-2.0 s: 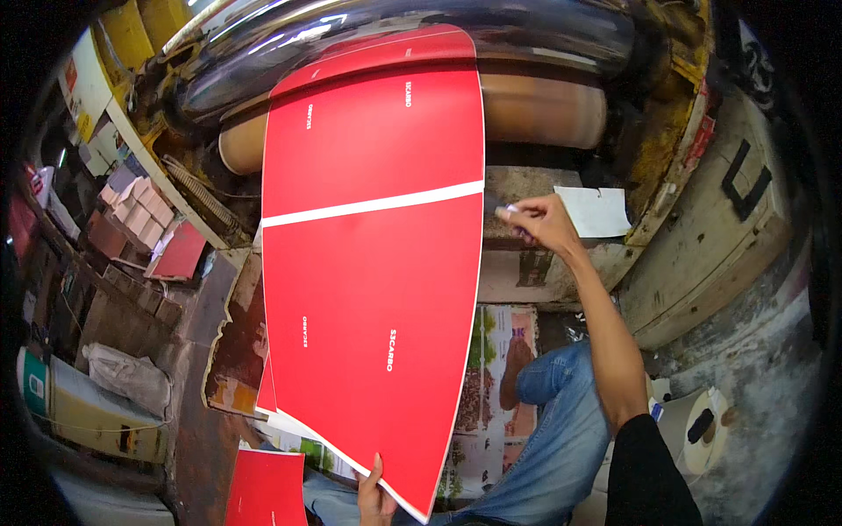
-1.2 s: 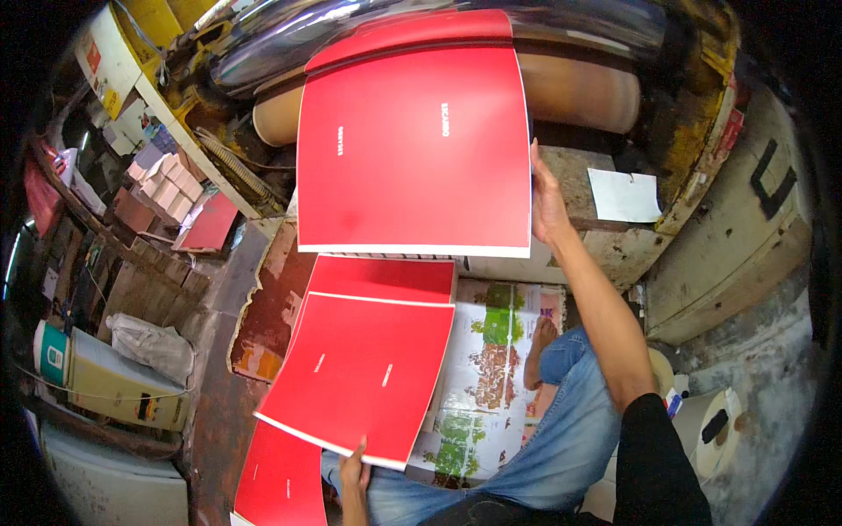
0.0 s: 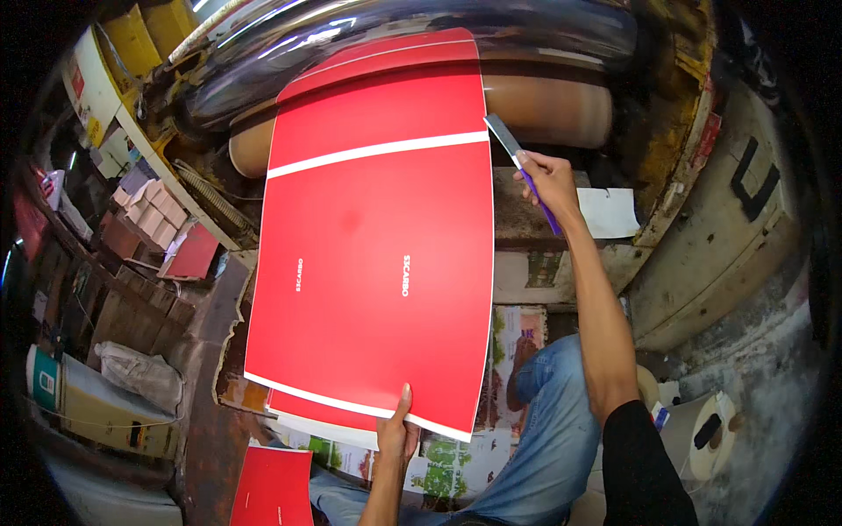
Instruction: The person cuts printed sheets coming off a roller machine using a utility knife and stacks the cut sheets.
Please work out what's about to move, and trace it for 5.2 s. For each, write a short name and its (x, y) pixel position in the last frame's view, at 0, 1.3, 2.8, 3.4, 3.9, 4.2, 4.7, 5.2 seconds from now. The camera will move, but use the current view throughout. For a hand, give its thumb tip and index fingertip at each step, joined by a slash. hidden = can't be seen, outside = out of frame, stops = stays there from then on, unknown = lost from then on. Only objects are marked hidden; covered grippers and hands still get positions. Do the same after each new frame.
purple-handled utility knife: (522, 171) (507, 169) (516, 164) (502, 201) (474, 226) (470, 256) (474, 316) (500, 222)
red printed sheet: (375, 274) (350, 371) (318, 418) (318, 418) (318, 418) hidden hidden hidden
red printed sheet: (379, 112) (379, 153) (373, 289) (378, 341) (350, 373) (346, 361) (349, 380) (349, 380)
red printed sheet: hidden hidden (372, 121) (372, 133) (367, 170) (361, 198) (377, 224) (369, 266)
left hand: (406, 390)/(403, 379) (367, 429)/(362, 430) (417, 400)/(410, 385) (409, 454)/(400, 440) (374, 434)/(363, 428) (384, 413)/(343, 423) (451, 402)/(398, 376) (407, 368)/(392, 354)
right hand: (522, 154)/(517, 154) (477, 167)/(496, 164) (509, 151)/(507, 150) (507, 193)/(476, 180) (491, 233)/(466, 220) (476, 259)/(460, 253) (481, 324)/(471, 308) (497, 217)/(484, 212)

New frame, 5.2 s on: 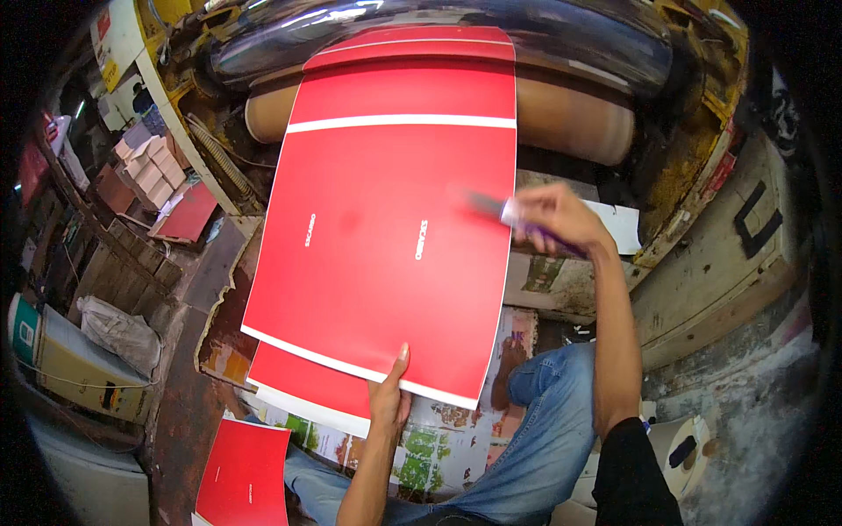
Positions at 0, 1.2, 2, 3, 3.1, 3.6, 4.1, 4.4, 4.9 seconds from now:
purple-handled utility knife: (520, 218) (506, 197) (492, 269) (530, 172) (530, 175) (513, 210) (496, 210) (490, 222) (482, 255)
red printed sheet: (382, 243) (340, 357) (298, 391) (298, 391) (298, 391) (298, 391) (298, 391) hidden hidden
red printed sheet: (405, 92) (400, 131) (400, 172) (383, 276) (384, 280) (379, 323) (334, 356) (339, 338) (340, 343)
red printed sheet: hidden hidden hidden (405, 107) (405, 107) (405, 107) (409, 148) (407, 175) (413, 203)
left hand: (406, 353)/(389, 337) (357, 433)/(342, 423) (422, 340)/(414, 314) (404, 394)/(392, 376) (402, 397)/(390, 379) (392, 436)/(383, 425) (351, 425)/(344, 420) (359, 398)/(346, 408) (402, 407)/(345, 387)
right hand: (518, 213)/(505, 207) (517, 203)/(497, 191) (492, 286)/(498, 273) (528, 162)/(523, 164) (526, 166)/(522, 169) (522, 206)/(497, 182) (500, 218)/(490, 205) (484, 233)/(477, 217) (477, 281)/(470, 252)

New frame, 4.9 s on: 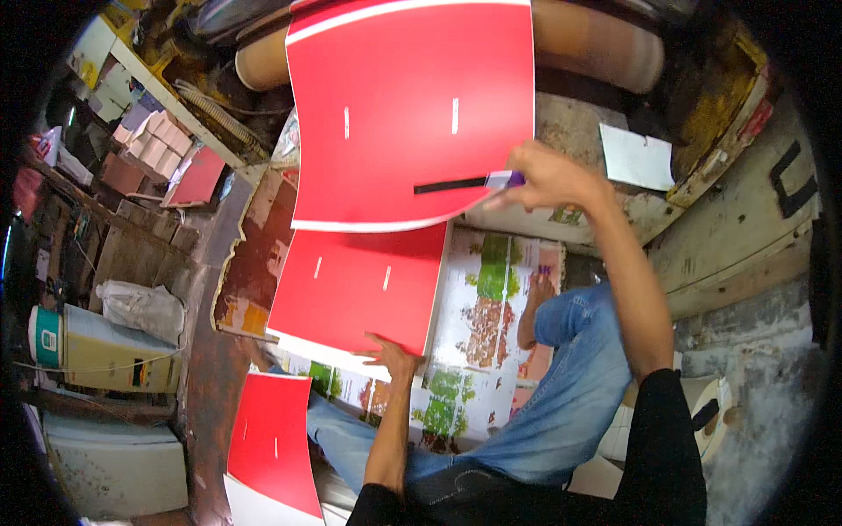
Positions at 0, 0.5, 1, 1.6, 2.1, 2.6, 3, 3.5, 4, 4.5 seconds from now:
purple-handled utility knife: (501, 180) (510, 202) (544, 107) (519, 133) (510, 153) (502, 199) (494, 230) (555, 97) (536, 127) (505, 128)
red printed sheet: (358, 284) (333, 326) (333, 326) (333, 326) (333, 326) hidden hidden hidden hidden hidden
red printed sheet: (408, 118) (393, 168) (390, 222) (385, 273) (355, 298) (366, 285) (332, 317) (332, 317) (332, 317) hidden
red printed sheet: hidden (398, 2) (398, 2) (390, 40) (417, 76) (435, 104) (393, 150) (391, 207) (391, 259) (365, 295)
red printed sheet: hidden hidden hidden hidden hidden hidden outside outside outside (398, 32)
left hand: (425, 348)/(364, 330) (425, 292)/(407, 275) (408, 347)/(390, 328) (398, 385)/(390, 377) (362, 368)/(356, 364) (393, 348)/(378, 360) (434, 272)/(425, 258) (420, 335)/(411, 324) (404, 384)/(403, 373) (383, 404)/(380, 397)
right hand: (496, 209)/(487, 178) (520, 197)/(506, 192) (542, 98)/(537, 101) (530, 133)/(502, 114) (517, 157)/(507, 145) (504, 215)/(511, 202) (506, 237)/(501, 227) (552, 88)/(546, 86) (541, 119)/(513, 90) (522, 135)/(492, 119)

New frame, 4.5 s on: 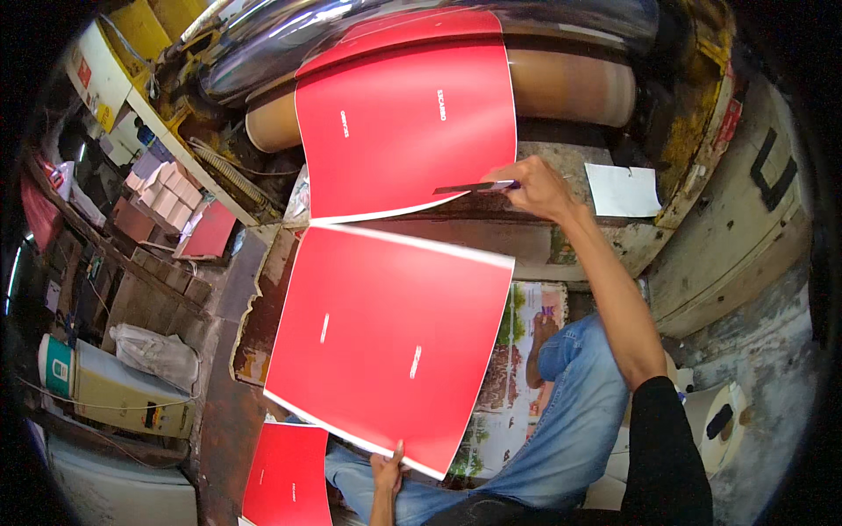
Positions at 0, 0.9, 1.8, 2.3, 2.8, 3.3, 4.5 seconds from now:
purple-handled utility knife: (503, 185) (490, 230) (544, 148) (544, 168) (503, 210) (484, 247) (546, 150)
red printed sheet: (384, 345) (377, 332) (341, 384) (341, 384) hidden hidden hidden
red printed sheet: (405, 126) (435, 188) (408, 261) (409, 308) (376, 351) (370, 332) (341, 384)
red printed sheet: hidden hidden (404, 103) (404, 103) (398, 139) (406, 160) (408, 263)
left hand: (403, 445)/(400, 439) (447, 399)/(386, 388) (445, 383)/(435, 369) (430, 427)/(421, 411) (403, 436)/(400, 431) (381, 396)/(380, 409) (437, 396)/(431, 381)
right hand: (518, 190)/(490, 178) (489, 243)/(488, 224) (531, 146)/(526, 140) (540, 173)/(528, 147) (515, 203)/(497, 197) (490, 247)/(484, 244) (541, 142)/(537, 143)

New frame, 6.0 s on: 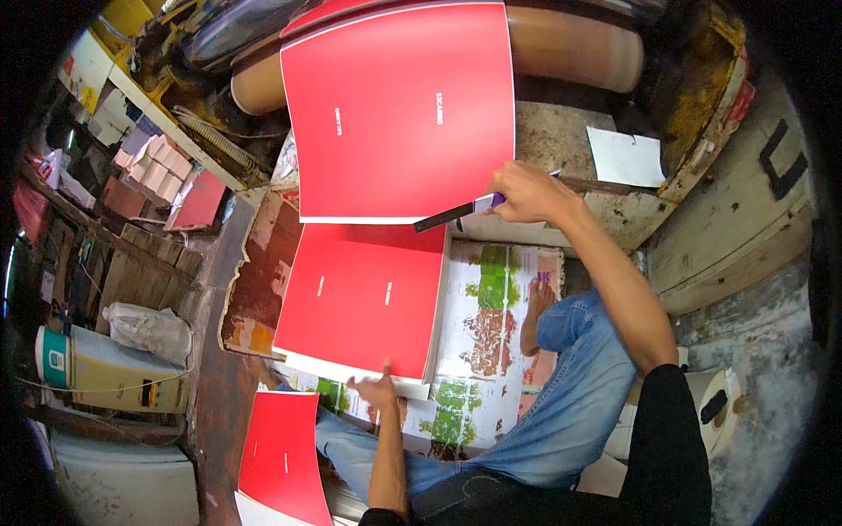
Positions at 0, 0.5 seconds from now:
purple-handled utility knife: (485, 203) (479, 267)
red printed sheet: (401, 118) (398, 157)
left hand: (397, 362)/(356, 370) (428, 330)/(418, 317)
right hand: (493, 208)/(498, 194) (491, 285)/(510, 265)

